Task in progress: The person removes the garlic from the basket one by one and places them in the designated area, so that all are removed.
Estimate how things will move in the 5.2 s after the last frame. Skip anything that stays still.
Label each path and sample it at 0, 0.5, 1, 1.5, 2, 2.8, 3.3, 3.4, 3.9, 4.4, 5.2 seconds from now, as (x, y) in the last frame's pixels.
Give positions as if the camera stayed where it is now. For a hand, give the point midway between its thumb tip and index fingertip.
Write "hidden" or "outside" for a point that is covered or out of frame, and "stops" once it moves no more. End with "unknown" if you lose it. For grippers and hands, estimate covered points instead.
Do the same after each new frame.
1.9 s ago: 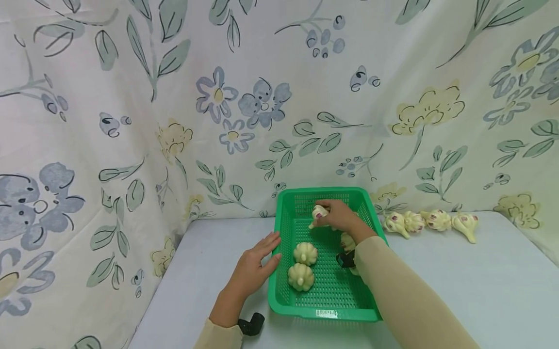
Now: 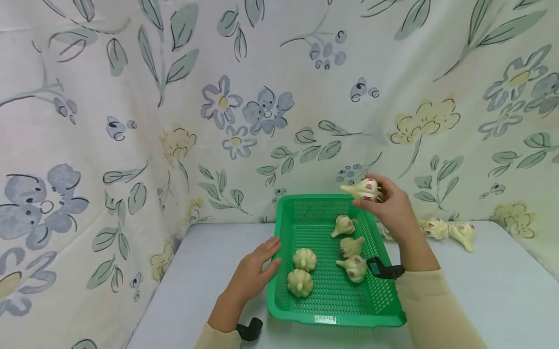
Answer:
garlic bulb: (366, 189) (427, 205) (416, 230) (409, 242) (405, 246) (404, 245) (402, 245) stops
right hand: (360, 187) (423, 202) (414, 226) (405, 240) (402, 243) stops

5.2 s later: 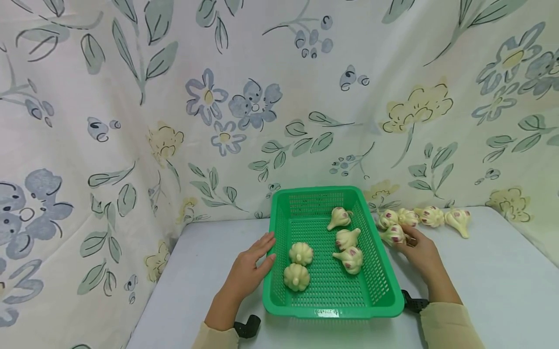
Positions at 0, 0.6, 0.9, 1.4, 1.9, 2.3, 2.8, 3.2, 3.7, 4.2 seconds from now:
right hand: (398, 234) (413, 225) (416, 206) (376, 171) (300, 196) (290, 231) (295, 244) (294, 250) (294, 257) (294, 255)

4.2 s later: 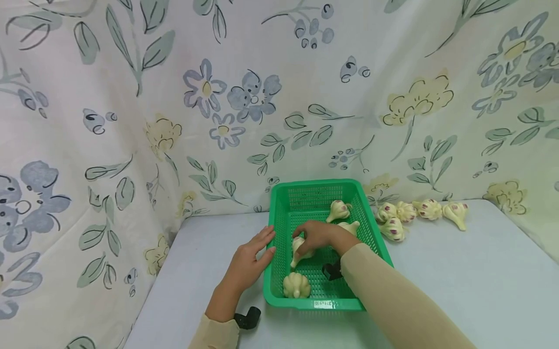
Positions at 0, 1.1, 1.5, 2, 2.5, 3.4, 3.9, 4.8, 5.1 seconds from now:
garlic bulb: (300, 248) (298, 255) (298, 248) (296, 220) (295, 210) (296, 208) (302, 200) (388, 188) (417, 201)
right hand: (294, 249) (298, 256) (299, 251) (294, 224) (292, 211) (293, 209) (299, 201) (387, 186) (418, 196)

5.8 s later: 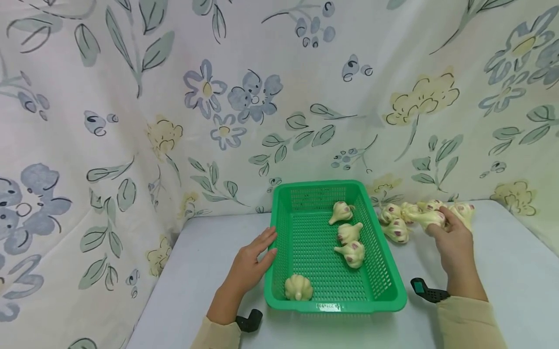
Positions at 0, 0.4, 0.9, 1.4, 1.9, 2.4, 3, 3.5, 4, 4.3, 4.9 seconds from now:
garlic bulb: (433, 219) (431, 226) (426, 230) (426, 229) (425, 230) stops
right hand: (439, 217) (437, 225) (432, 227) (429, 226) (428, 227) (428, 226) (430, 225) (435, 224) (437, 222) (441, 216) (394, 188)

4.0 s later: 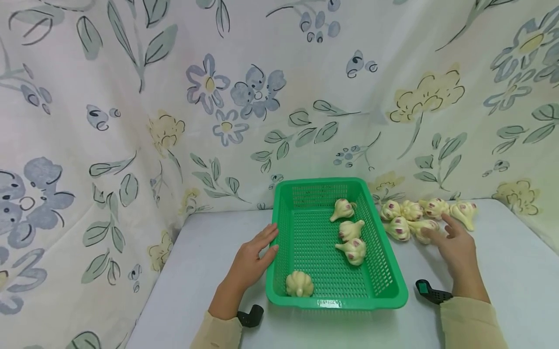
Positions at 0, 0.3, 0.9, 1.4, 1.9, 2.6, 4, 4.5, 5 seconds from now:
right hand: (439, 220) (443, 214) (397, 186) (320, 191) (290, 223) (293, 264) (295, 283) (296, 286) (298, 281)

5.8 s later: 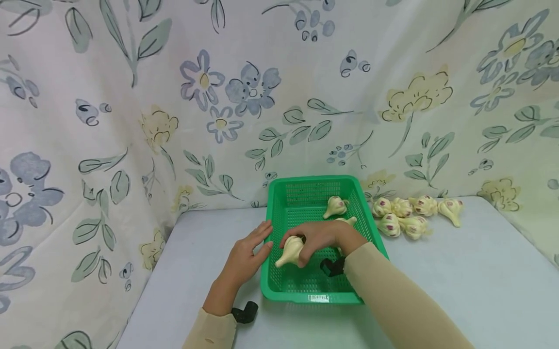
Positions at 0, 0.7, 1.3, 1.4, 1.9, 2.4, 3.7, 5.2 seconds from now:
garlic bulb: (293, 250) (297, 231) (297, 218) (298, 215) (330, 203) (403, 194) (448, 221) (437, 223)
right hand: (290, 259) (291, 240) (293, 220) (294, 217) (328, 202) (400, 191) (452, 219) (448, 220)

